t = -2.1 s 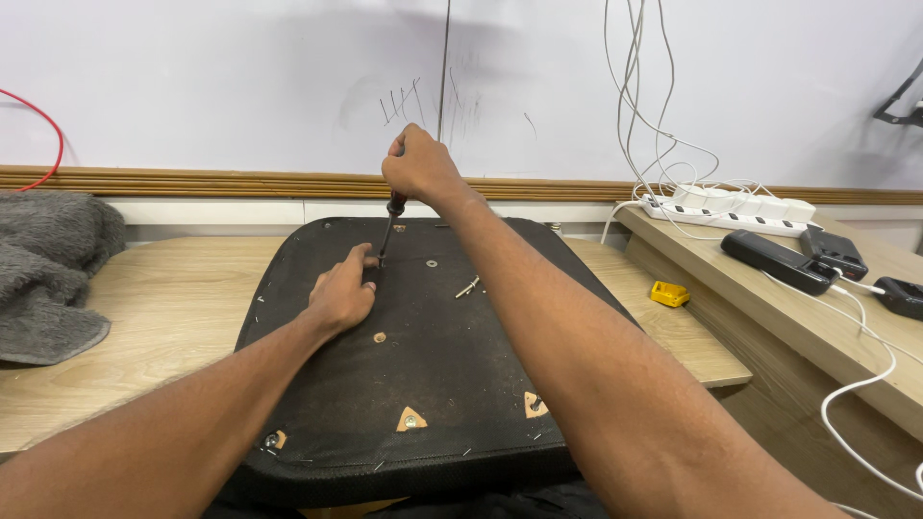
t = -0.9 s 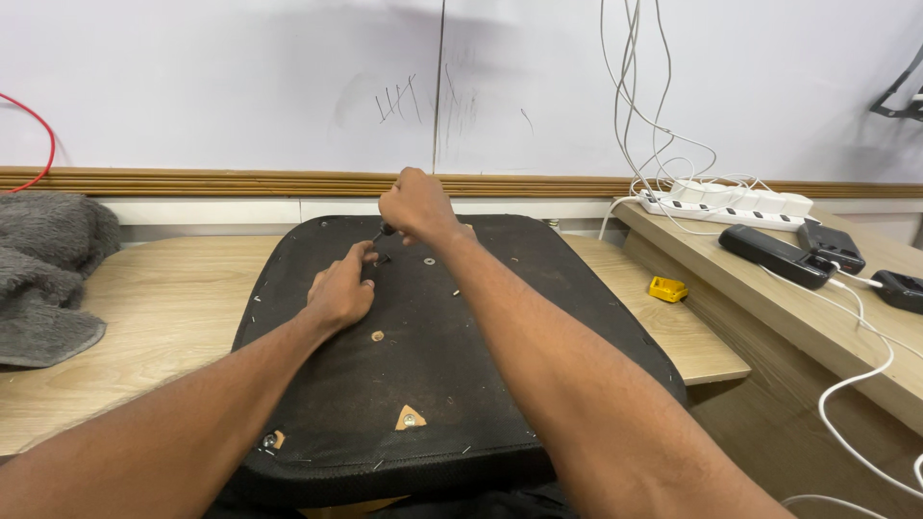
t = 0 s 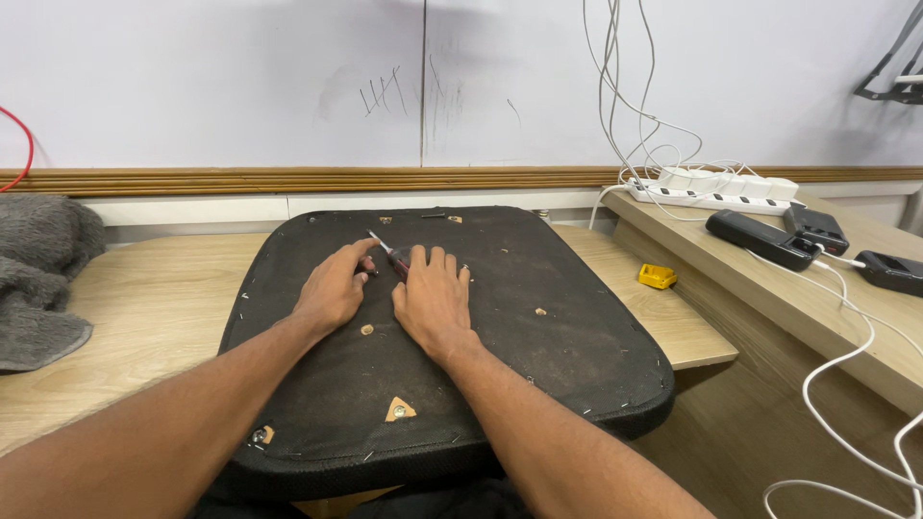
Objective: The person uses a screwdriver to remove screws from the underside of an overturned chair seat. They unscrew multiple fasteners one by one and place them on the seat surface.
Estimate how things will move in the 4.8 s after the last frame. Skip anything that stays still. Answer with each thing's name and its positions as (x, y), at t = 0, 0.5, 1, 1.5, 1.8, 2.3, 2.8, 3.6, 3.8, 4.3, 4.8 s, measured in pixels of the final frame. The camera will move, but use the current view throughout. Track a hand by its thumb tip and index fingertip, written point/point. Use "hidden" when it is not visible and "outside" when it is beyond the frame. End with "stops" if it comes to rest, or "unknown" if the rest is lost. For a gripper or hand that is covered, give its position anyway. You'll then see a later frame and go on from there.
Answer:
short black screw: (369, 267) (376, 282) hidden hidden hidden (454, 229) hidden hidden hidden hidden hidden
left hand: (363, 275)/(372, 241) (375, 284)/(379, 259) (373, 284)/(372, 254) (375, 281)/(373, 260) (373, 280)/(372, 259) (364, 267)/(367, 254) (362, 249)/(365, 245) (342, 269)/(350, 259) (336, 279)/(341, 265) (336, 244)/(340, 228) (340, 268)/(342, 251)
right hand: (404, 286)/(416, 265) (379, 288)/(382, 285) (403, 283)/(407, 279) (386, 285)/(412, 270) (411, 252)/(427, 259) (441, 239)/(445, 235) (403, 251)/(425, 247) (406, 262)/(419, 249) (402, 262)/(414, 248) (421, 251)/(435, 233) (409, 269)/(419, 253)

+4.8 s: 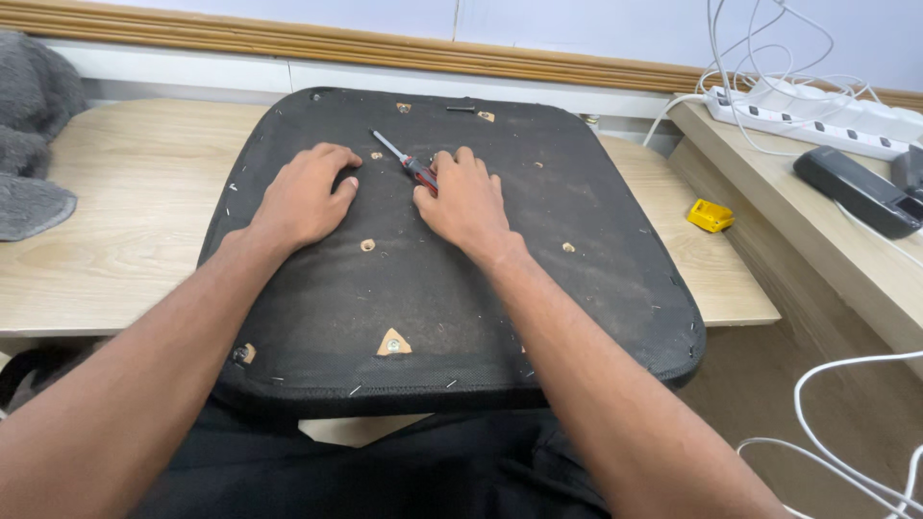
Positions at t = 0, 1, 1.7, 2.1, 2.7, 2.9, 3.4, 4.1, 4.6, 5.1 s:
red and black screwdriver: (408, 163) (408, 163) (408, 163) (408, 163) (408, 163) (408, 163) (408, 163) (440, 157) (447, 110) (432, 93)
left hand: (351, 184)/(355, 165) (352, 197)/(348, 174) (393, 215)/(386, 179) (396, 209)/(386, 181) (368, 205)/(377, 197) (371, 197)/(381, 185) (374, 170)/(377, 160) (361, 125)/(355, 112) (359, 136)/(360, 134) (381, 156)/(363, 141)
right hand: (425, 193)/(438, 176) (421, 204)/(436, 180) (425, 213)/(441, 195) (422, 213)/(435, 199) (434, 211)/(453, 197) (436, 202)/(450, 176) (430, 199)/(453, 190) (442, 190)/(464, 193) (453, 118)/(464, 114) (434, 86)/(442, 73)

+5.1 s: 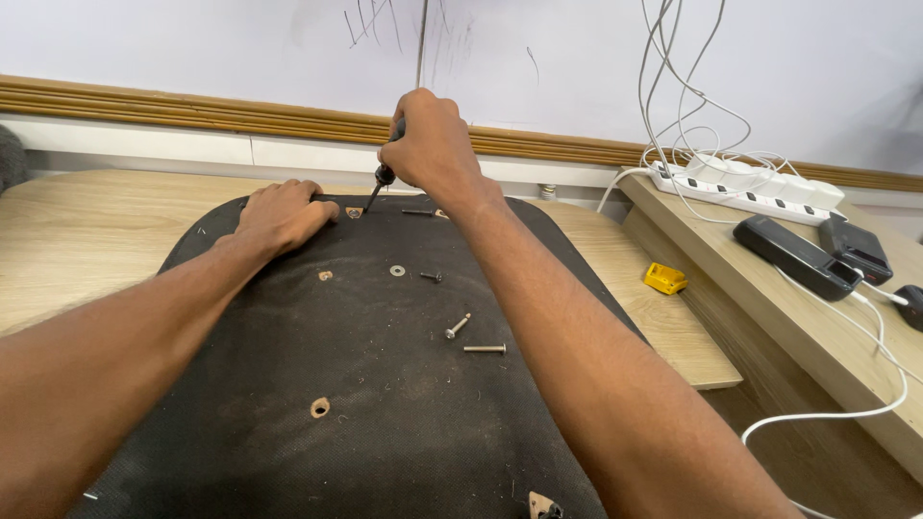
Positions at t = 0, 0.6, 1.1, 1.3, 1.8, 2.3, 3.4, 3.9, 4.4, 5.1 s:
small metal screw: (355, 213) (373, 209) (375, 215) (375, 216) (373, 218) (374, 214) stops
left hand: (337, 217)/(318, 200) (356, 222)/(345, 191) (366, 238)/(370, 199) (366, 237)/(370, 200) (367, 240)/(367, 205) (362, 242)/(359, 215) (362, 245)/(359, 222) stops
right hand: (392, 152)/(400, 140) (400, 143)/(412, 131) (399, 139)/(409, 134) (399, 139)/(410, 134) (373, 112)/(405, 107) (387, 120)/(399, 109) (399, 116)/(400, 129) (399, 127)/(410, 111) (392, 118)/(404, 113) (386, 110)/(415, 103)

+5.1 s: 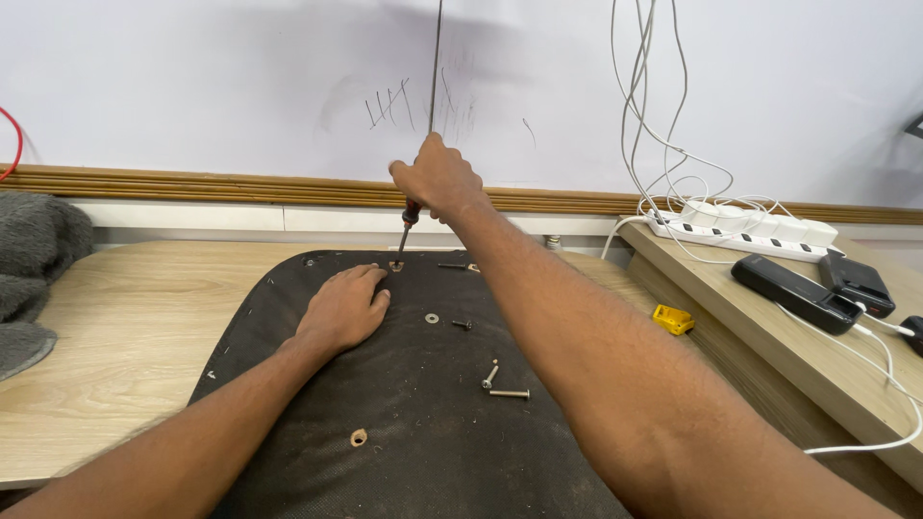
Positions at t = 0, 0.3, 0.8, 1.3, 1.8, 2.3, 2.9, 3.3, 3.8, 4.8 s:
left hand: (381, 293)/(377, 273) (438, 304)/(438, 317) (550, 344)/(495, 362) (571, 356)/(495, 365) (403, 280)/(394, 285) (390, 301)/(379, 278) stops
right hand: (404, 174)/(429, 166) (417, 174)/(432, 166) (424, 176)/(439, 175) (424, 178)/(439, 179) (420, 177)/(428, 177) (417, 175)/(420, 184) (422, 184)/(423, 188) (416, 178)/(419, 173) (410, 176)/(412, 183) (416, 179)/(424, 182)

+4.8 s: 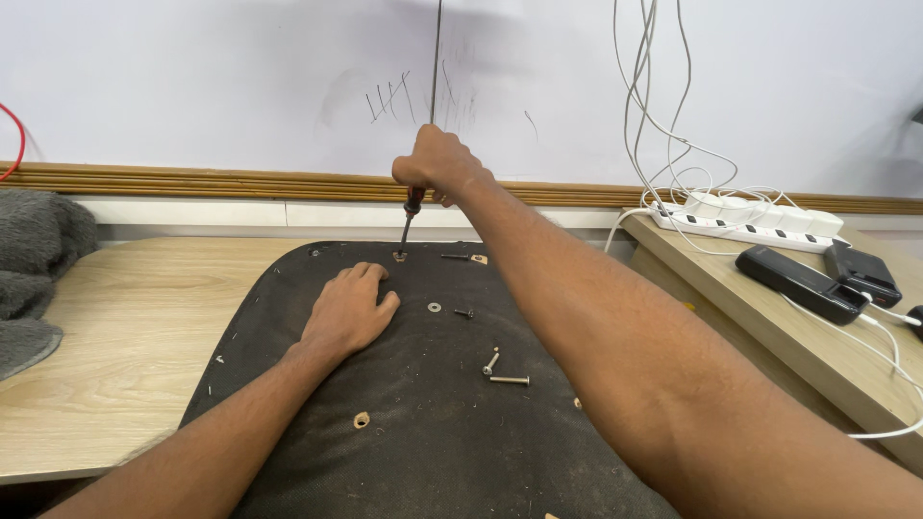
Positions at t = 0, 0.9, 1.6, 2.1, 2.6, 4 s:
right hand: (415, 174)/(423, 176) (407, 163)/(406, 149) (409, 153)/(430, 172) (410, 165)/(430, 168) (423, 175)/(431, 162) (409, 168)/(429, 151)

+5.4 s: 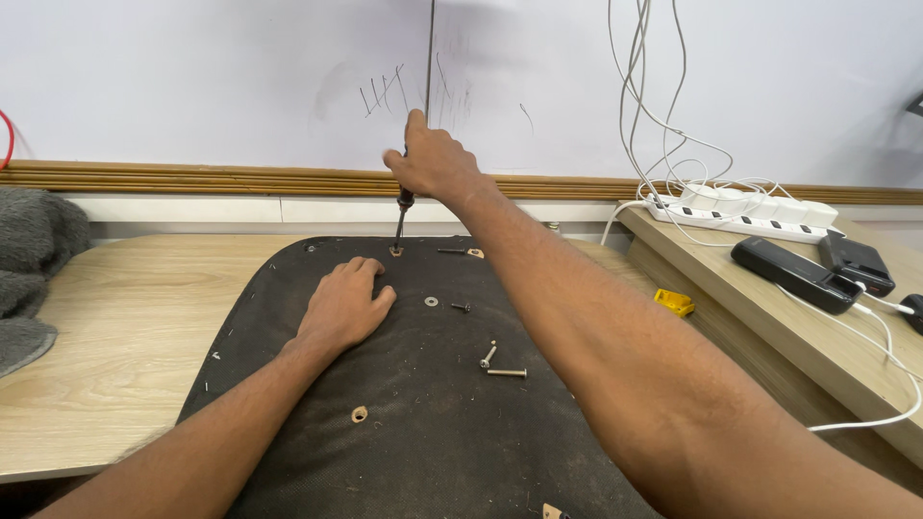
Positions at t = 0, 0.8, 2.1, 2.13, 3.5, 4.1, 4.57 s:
right hand: (396, 157)/(418, 141) (408, 159)/(413, 143) (409, 159)/(420, 143) (409, 158)/(417, 144) (412, 158)/(412, 150) (412, 168)/(431, 154) (415, 165)/(426, 160)

